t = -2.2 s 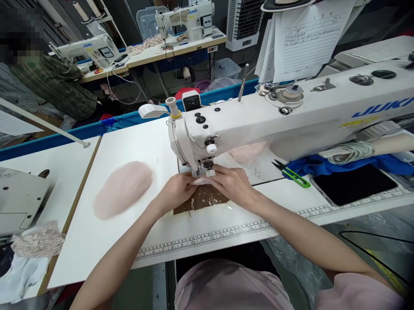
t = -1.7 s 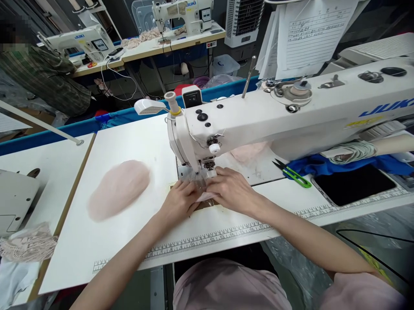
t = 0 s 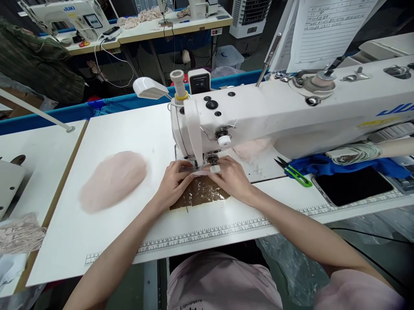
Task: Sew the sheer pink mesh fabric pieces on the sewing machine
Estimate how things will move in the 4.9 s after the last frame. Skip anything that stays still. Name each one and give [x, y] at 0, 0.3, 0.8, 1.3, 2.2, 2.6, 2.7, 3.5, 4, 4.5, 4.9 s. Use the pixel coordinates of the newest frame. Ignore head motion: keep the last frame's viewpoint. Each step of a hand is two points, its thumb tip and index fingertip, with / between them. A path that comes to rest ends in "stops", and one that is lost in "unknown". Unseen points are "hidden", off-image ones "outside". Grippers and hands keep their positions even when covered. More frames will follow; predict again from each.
sheer pink mesh fabric piece: [202, 173] [202, 181] [202, 182] [200, 180] [200, 176] [200, 174] [200, 175] [198, 170] [198, 178] [198, 187] [203, 185]
left hand: [193, 174]/[198, 175] [194, 187]/[201, 180] [193, 185]/[202, 178] [196, 185]/[202, 175] [198, 186]/[200, 174] [197, 183]/[201, 170] [197, 183]/[201, 170] [197, 180]/[193, 167] [190, 176]/[195, 173] [196, 180]/[199, 172] [202, 189]/[201, 174]
right hand: [207, 170]/[206, 175] [210, 181]/[206, 184] [211, 178]/[206, 182] [208, 176]/[203, 176] [208, 175]/[205, 177] [209, 172]/[206, 176] [209, 172]/[205, 175] [212, 172]/[207, 174] [210, 177]/[203, 181] [202, 180]/[200, 181] [212, 174]/[207, 175]

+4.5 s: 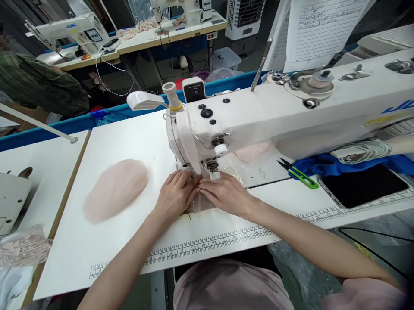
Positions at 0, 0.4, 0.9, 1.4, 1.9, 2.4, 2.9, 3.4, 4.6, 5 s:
sheer pink mesh fabric piece: [200, 193] [204, 190] [205, 190] [205, 190] [204, 194] [201, 197] [199, 191] [197, 176] [204, 196] [204, 194]
left hand: [197, 187]/[200, 177] [204, 195]/[202, 179] [208, 196]/[202, 179] [207, 195]/[202, 178] [197, 201]/[201, 196] [204, 210]/[201, 197] [186, 189]/[197, 192] [199, 177]/[194, 174] [199, 192]/[204, 183] [197, 194]/[205, 183]
right hand: [203, 186]/[202, 187] [213, 179]/[209, 180] [212, 178]/[206, 176] [212, 178]/[206, 177] [207, 190]/[204, 186] [208, 191]/[204, 193] [207, 189]/[204, 192] [205, 172]/[206, 177] [209, 193]/[211, 198] [211, 191]/[210, 196]

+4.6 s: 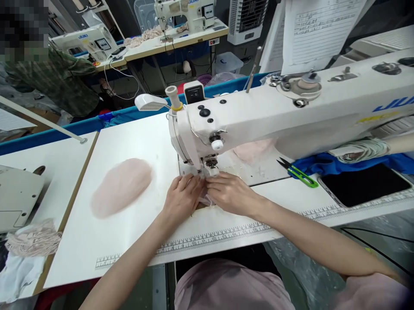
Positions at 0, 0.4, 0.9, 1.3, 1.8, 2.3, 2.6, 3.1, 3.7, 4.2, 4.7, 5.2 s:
sheer pink mesh fabric piece: [204, 193] [205, 192] [205, 191] [205, 190] [203, 189] [202, 187] [203, 184] [200, 179] [200, 178] [200, 175] [202, 173] [189, 191]
left hand: [200, 190]/[205, 181] [198, 191]/[205, 181] [198, 190]/[205, 180] [196, 187]/[203, 177] [195, 189]/[203, 178] [195, 193]/[205, 183] [195, 189]/[206, 179] [199, 193]/[204, 183] [200, 192]/[202, 180] [200, 186]/[199, 172] [200, 183]/[197, 168] [207, 211]/[209, 204]
right hand: [209, 190]/[211, 195] [211, 188]/[210, 193] [212, 187]/[211, 193] [212, 184]/[210, 190] [211, 184]/[207, 187] [210, 185]/[206, 188] [212, 181]/[206, 184] [212, 183]/[202, 182] [213, 181]/[203, 182] [212, 176]/[203, 176] [217, 172]/[213, 177] [208, 192]/[197, 194]

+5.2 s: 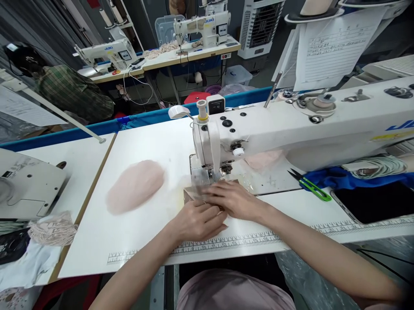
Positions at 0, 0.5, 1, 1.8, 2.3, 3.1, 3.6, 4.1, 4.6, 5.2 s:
sheer pink mesh fabric piece: [202, 195] [211, 195] [213, 199] [215, 216] [215, 211] [215, 211] [217, 220] [219, 215] [219, 213] [218, 203]
left hand: [220, 215]/[221, 208] [200, 187]/[198, 187] [208, 188]/[207, 193] [212, 196]/[210, 196] [207, 192]/[212, 190] [207, 193]/[209, 192] [213, 201]/[212, 203] [211, 194]/[209, 187] [210, 193]/[217, 188] [211, 193]/[219, 182]
right hand: [220, 196]/[208, 198] [222, 184]/[213, 182] [211, 193]/[215, 194] [214, 191]/[214, 194] [216, 194]/[213, 193] [217, 194]/[210, 191] [223, 200]/[219, 202] [214, 184]/[214, 185] [220, 184]/[215, 183] [218, 184]/[221, 188]

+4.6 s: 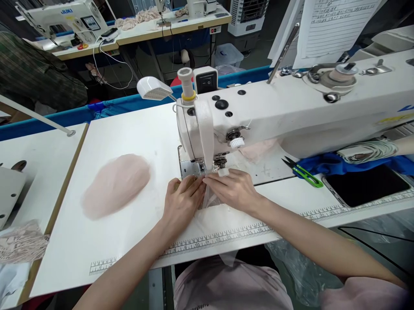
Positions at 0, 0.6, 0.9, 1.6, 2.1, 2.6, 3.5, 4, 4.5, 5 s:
sheer pink mesh fabric piece: [212, 209] [211, 198] [211, 196] [210, 193] [210, 194] [209, 194] [206, 178] [207, 176] stops
left hand: [202, 188]/[209, 182] [203, 187]/[211, 175] [201, 186]/[208, 174] [201, 185]/[208, 174] [202, 185]/[207, 173] [201, 192]/[206, 180] [201, 178]/[203, 181] [204, 175]/[199, 186] [201, 175]/[204, 180] [200, 176]/[204, 177]
right hand: [213, 178]/[207, 177] [210, 178]/[213, 181] [213, 178]/[211, 178] [214, 177]/[207, 173] [212, 176]/[209, 174] [211, 191]/[209, 186] [218, 176]/[212, 178] [215, 176]/[213, 177] [219, 170]/[218, 178] [218, 169]/[218, 177]

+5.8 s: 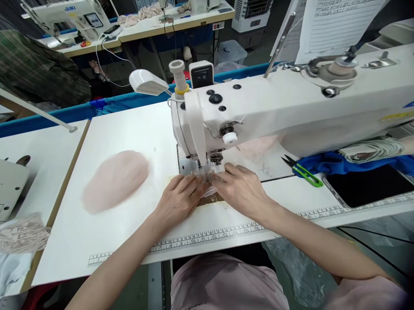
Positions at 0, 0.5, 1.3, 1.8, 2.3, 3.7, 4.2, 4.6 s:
sheer pink mesh fabric piece: [208, 185] [206, 185] [204, 177] [204, 179] [202, 177] [201, 174] [205, 176] [213, 185]
left hand: [199, 193]/[211, 186] [196, 191]/[206, 184] [194, 178]/[202, 172] [196, 185]/[206, 176] [195, 182]/[204, 173] [194, 178]/[203, 169] [197, 181]/[202, 168] [201, 192]/[205, 176]
right hand: [220, 180]/[218, 186] [216, 181]/[210, 183] [218, 172]/[210, 175] [215, 177]/[207, 179] [216, 176]/[207, 178] [214, 172]/[208, 174] [204, 178]/[205, 166] [220, 169]/[211, 168]

